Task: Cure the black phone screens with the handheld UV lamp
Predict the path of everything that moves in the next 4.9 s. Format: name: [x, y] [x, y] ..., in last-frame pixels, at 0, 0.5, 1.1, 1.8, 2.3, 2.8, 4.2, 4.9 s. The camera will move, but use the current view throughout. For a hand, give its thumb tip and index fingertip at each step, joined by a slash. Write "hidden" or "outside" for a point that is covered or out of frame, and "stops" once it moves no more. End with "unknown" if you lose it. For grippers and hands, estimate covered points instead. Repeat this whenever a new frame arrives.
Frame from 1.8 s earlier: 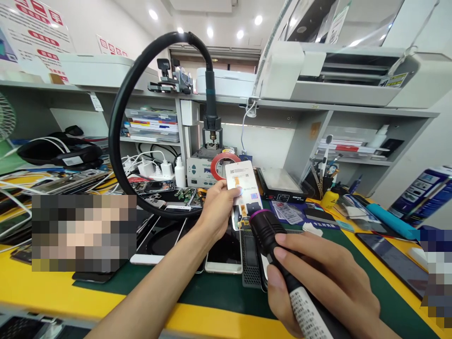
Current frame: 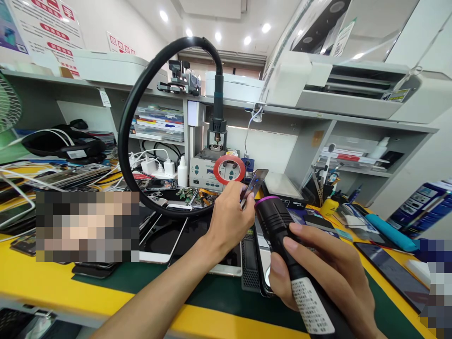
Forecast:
black UV flashlight: [297, 271] [299, 267] [306, 266] [307, 268] [308, 269] [330, 276] [354, 215] [347, 210]
phone screen with silver back and flex cable: [253, 188] [253, 187] [254, 192] [259, 190] [260, 191] [251, 198] [264, 233] [269, 246]
left hand: [250, 194]/[247, 200] [250, 194]/[248, 199] [252, 192]/[249, 195] [256, 193]/[254, 194] [256, 194]/[254, 196] [252, 187]/[245, 183] [269, 211]/[261, 208] [274, 223]/[257, 206]
right hand: [278, 249]/[284, 245] [280, 243]/[290, 241] [285, 242]/[295, 238] [287, 250]/[297, 245] [288, 251]/[298, 244] [304, 250]/[313, 243] [333, 192]/[331, 192] [333, 186]/[331, 191]

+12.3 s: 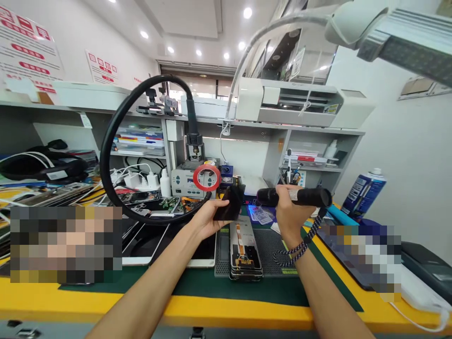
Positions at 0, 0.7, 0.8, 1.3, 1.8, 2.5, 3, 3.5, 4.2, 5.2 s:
black UV flashlight: [295, 197] [284, 200] [283, 202] [283, 213] [286, 223] [291, 235] [286, 238] [284, 238] [301, 239] [276, 246]
black phone screen: [230, 202] [234, 212] [234, 215] [230, 209] [230, 207] [232, 208] stops
left hand: [229, 204]/[233, 199] [226, 193]/[242, 196] [227, 194]/[243, 198] [220, 189]/[239, 196] [218, 189]/[238, 195] [219, 189]/[238, 194] [220, 190]/[242, 195] [220, 190]/[242, 194] [219, 189]/[245, 202] [223, 191]/[241, 194]
right hand: [279, 183]/[280, 188] [268, 191]/[268, 194] [267, 192]/[267, 195] [264, 199]/[265, 206] [271, 205]/[267, 210] [276, 226]/[266, 216] [274, 218]/[274, 213] [269, 218]/[270, 215] [298, 224]/[285, 211] [261, 232]/[268, 223]

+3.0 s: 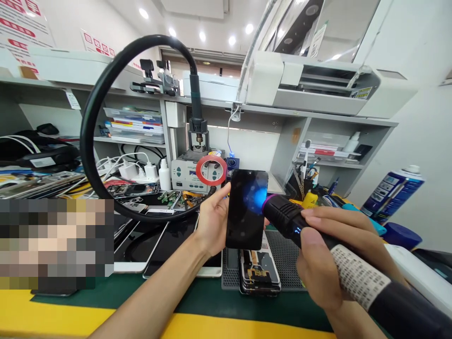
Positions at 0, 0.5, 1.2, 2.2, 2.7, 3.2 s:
black UV flashlight: [343, 264] [347, 267] [363, 265] [330, 276] [327, 274] [316, 269]
left hand: [231, 185]/[259, 193] [231, 185]/[260, 192] [230, 184]/[264, 202] [234, 187]/[257, 191] stops
right hand: [315, 229]/[320, 222] [311, 231]/[318, 227] [348, 238]/[334, 220] [296, 248]/[315, 239] [299, 248]/[312, 241] [291, 249]/[305, 244]

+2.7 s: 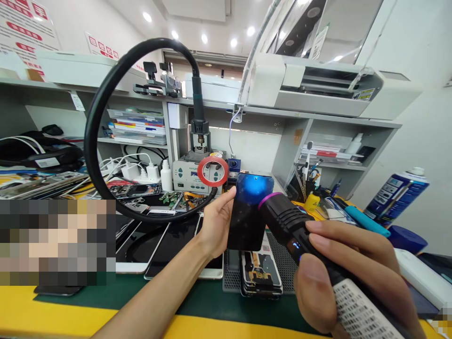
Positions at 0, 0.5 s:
black UV flashlight: [331, 278] [319, 273]

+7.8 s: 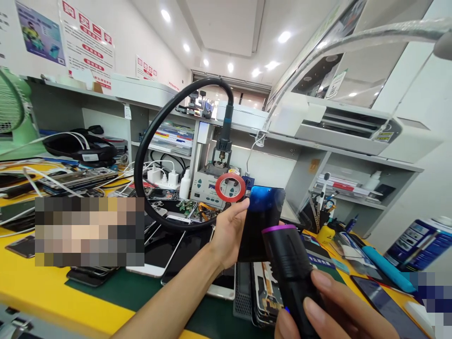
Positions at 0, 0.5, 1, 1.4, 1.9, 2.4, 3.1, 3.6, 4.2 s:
black UV flashlight: hidden hidden [277, 315] [282, 331] outside [285, 334] [311, 299] [351, 269] [364, 245]
black phone screen: [260, 222] [261, 223] [252, 214] [250, 213] [249, 213] [249, 214] [253, 217] [252, 216] [276, 221]
left hand: [247, 199]/[277, 211] [250, 201]/[275, 207] [237, 191]/[268, 203] [234, 190]/[264, 202] [233, 190]/[261, 202] [234, 190]/[262, 201] [241, 192]/[268, 203] [248, 192]/[266, 207] [295, 216]/[268, 230]

